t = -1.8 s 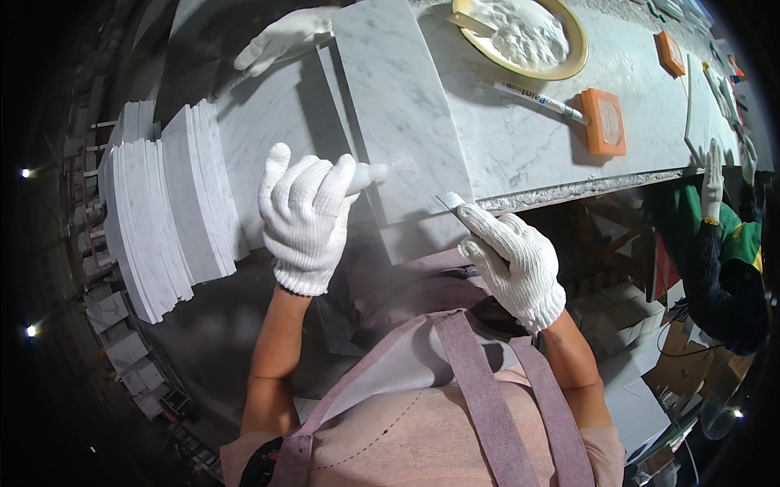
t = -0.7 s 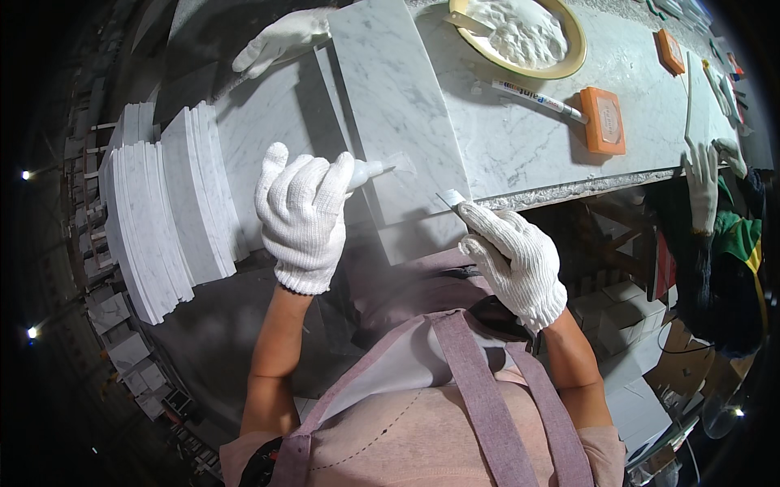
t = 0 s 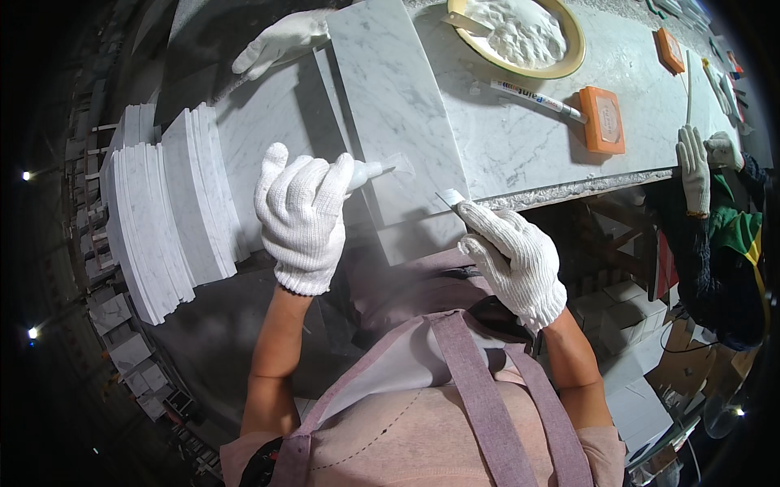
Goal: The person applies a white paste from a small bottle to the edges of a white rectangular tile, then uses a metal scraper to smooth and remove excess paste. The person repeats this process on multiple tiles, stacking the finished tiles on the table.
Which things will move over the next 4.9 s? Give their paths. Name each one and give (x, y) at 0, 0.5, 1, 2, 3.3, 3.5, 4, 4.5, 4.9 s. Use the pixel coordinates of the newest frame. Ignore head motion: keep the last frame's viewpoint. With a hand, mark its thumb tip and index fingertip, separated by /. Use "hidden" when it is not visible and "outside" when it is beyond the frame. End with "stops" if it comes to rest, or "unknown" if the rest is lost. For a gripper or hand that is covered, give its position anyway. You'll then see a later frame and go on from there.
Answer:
small translucent squeeze bottle: (361, 173) (361, 173) (362, 173) (296, 173) (265, 150) stops
metal scraper blade: (457, 202) (456, 202) (456, 200) (460, 193) (471, 210) (482, 205) (521, 178) (510, 187) (523, 173)
right hand: (466, 245)/(460, 201) (465, 245)/(461, 200) (466, 244)/(461, 201) (479, 240)/(475, 199) (475, 233)/(471, 219) (486, 228)/(482, 219) (517, 202)/(509, 194) stops

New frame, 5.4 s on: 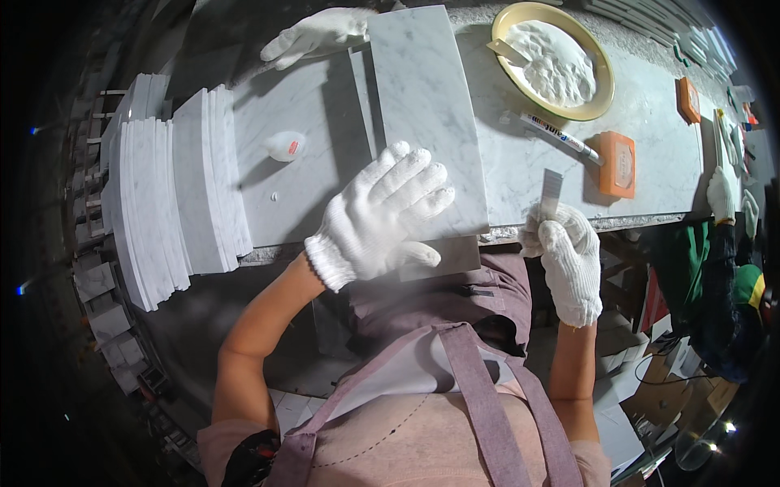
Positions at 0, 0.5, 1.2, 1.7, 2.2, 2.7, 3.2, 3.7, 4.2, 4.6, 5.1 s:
metal scraper blade: (550, 197) (509, 161) (414, 173) (453, 175) (417, 169) (420, 211) (484, 225) (515, 185) (446, 164) (436, 162) (433, 164)
left hand: (432, 233)/(437, 166) (442, 295)/(448, 233) (414, 214)/(402, 199) (403, 251)/(403, 248) (404, 229)/(377, 196) (392, 214)/(349, 163) (474, 285)/(487, 271) (458, 339)/(472, 275) (433, 265)/(439, 238) (417, 267)/(436, 233) (429, 265)/(435, 229)
right hand: (544, 217)/(534, 211) (518, 198)/(514, 173) (454, 215)/(435, 172) (479, 213)/(473, 182) (457, 188)/(439, 165) (468, 231)/(444, 211) (482, 244)/(460, 242) (518, 210)/(513, 177) (471, 190)/(458, 162) (471, 188)/(450, 159) (461, 196)/(449, 156)

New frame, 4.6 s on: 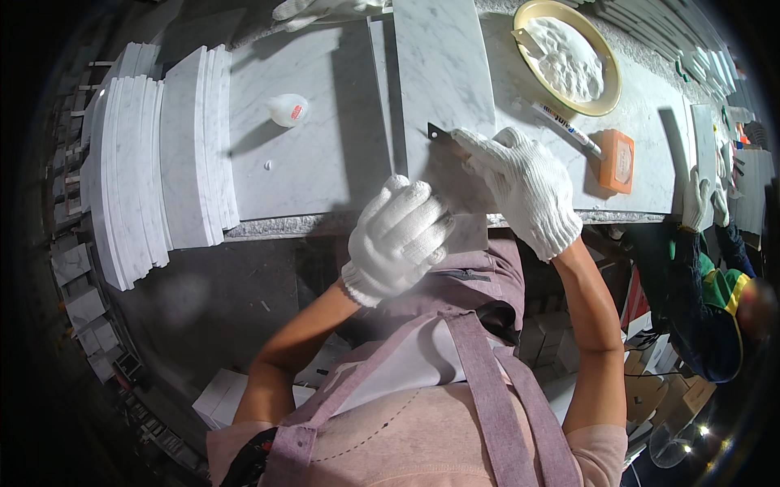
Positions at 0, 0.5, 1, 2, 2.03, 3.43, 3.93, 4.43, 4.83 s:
metal scraper blade: (448, 139) (445, 141) (443, 145) (444, 143) (443, 136) (427, 128) (428, 144) (427, 135) (426, 144)
left hand: (420, 246)/(439, 212) (433, 244)/(442, 208) (434, 241)/(442, 213) (432, 249)/(426, 233) (434, 251)/(430, 234) (419, 240)/(402, 218) (418, 238)/(404, 214) (414, 229)/(411, 207) (411, 230)/(405, 216)
right hand: (482, 168)/(462, 138) (471, 176)/(462, 134) (479, 175)/(449, 136) (486, 155)/(456, 132) (485, 154)/(455, 131) (461, 157)/(442, 126) (466, 173)/(439, 137) (470, 152)/(442, 122) (462, 154)/(439, 126)

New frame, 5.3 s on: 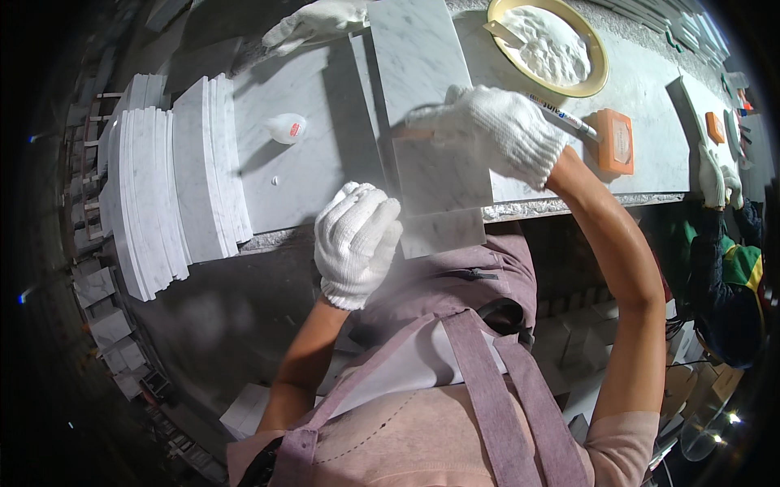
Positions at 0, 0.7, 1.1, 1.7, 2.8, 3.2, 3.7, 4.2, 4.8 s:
metal scraper blade: (417, 133) (423, 148) (422, 160) (423, 155) (520, 276) (506, 237) (499, 217) (511, 224) (518, 194)
small white sanding pad: hidden hidden hidden hidden hidden (341, 9) (341, 9) (341, 9) outside
left hand: (400, 221)/(393, 208) (389, 219)/(380, 201) (386, 215)/(372, 198) (385, 213)/(373, 194) (414, 174)/(419, 145) (455, 193)/(444, 152) (443, 233)/(431, 207) (323, 15)/(306, 16) (376, 5)/outside
right hand: (441, 145)/(414, 120) (462, 171)/(436, 140) (458, 166)/(432, 143) (460, 151)/(425, 139) (524, 275)/(517, 269) (514, 252)/(506, 251) (507, 241)/(498, 233) (516, 244)/(507, 238) (522, 208)/(512, 210)

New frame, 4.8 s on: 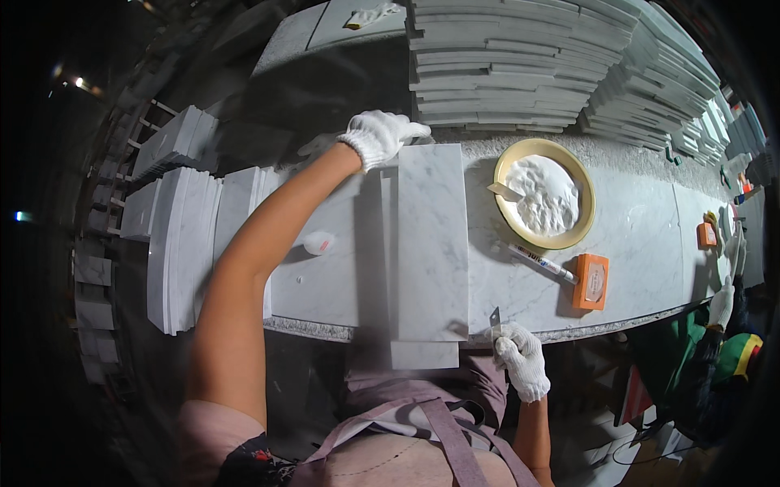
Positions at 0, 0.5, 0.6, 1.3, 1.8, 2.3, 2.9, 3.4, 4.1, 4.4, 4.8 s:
metal scraper blade: (496, 326) (495, 324) (496, 323) (490, 323) (489, 324) (493, 315) (497, 309) (498, 308) (498, 308) (497, 308) (506, 308)
small white sanding pad: (418, 131) (423, 138) (421, 137) (419, 136) (407, 135) (425, 267) (414, 264) (395, 239) (422, 291) stops
left hand: (409, 141)/(424, 134) (423, 136)/(418, 140) (405, 134)/(400, 136) (420, 133)/(424, 131) (398, 134)/(395, 130) (410, 250)/(410, 245) (405, 270)/(412, 252) (388, 230)/(395, 220) (418, 290)/(424, 284) (413, 298)/(427, 291) (410, 287)/(421, 286)
right hand: (497, 339)/(490, 338) (498, 338)/(491, 340) (499, 334)/(493, 336) (493, 337)/(487, 335) (493, 341)/(486, 341) (498, 330)/(490, 331) (497, 328)/(490, 325) stops

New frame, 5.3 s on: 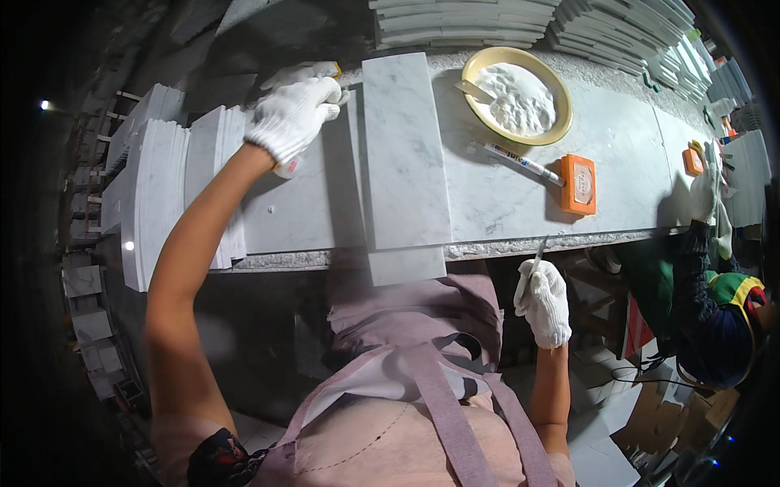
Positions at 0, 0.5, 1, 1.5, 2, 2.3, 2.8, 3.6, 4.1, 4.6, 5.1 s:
metal scraper blade: (539, 256) (500, 215) (452, 171) (478, 199) (505, 231) (513, 230) (530, 232) (555, 235) (516, 258) (554, 247) (503, 262)
white rectangular marble tile: (406, 149) (406, 149) (404, 153) (393, 151) (395, 153) (365, 185) (385, 203) (421, 236) (434, 199) (425, 200) (434, 213)
left hand: (325, 115)/(333, 109) (341, 93)/(326, 89) (386, 251)/(355, 211) (365, 227)/(334, 217) (342, 208)/(348, 204) (316, 258)/(312, 236) (322, 284)/(303, 262) (338, 196)/(327, 168) (419, 105)/(412, 101) (469, 250)/(473, 225) (474, 281)/(470, 282)
right hand: (533, 271)/(521, 270) (520, 251)/(508, 237) (460, 185)/(451, 180) (401, 252)/(391, 240) (499, 261)/(495, 237) (505, 247)/(492, 229) (487, 163)/(479, 148) (547, 258)/(542, 254) (517, 273)/(505, 271) (537, 272)/(522, 261) (546, 278)/(554, 253)

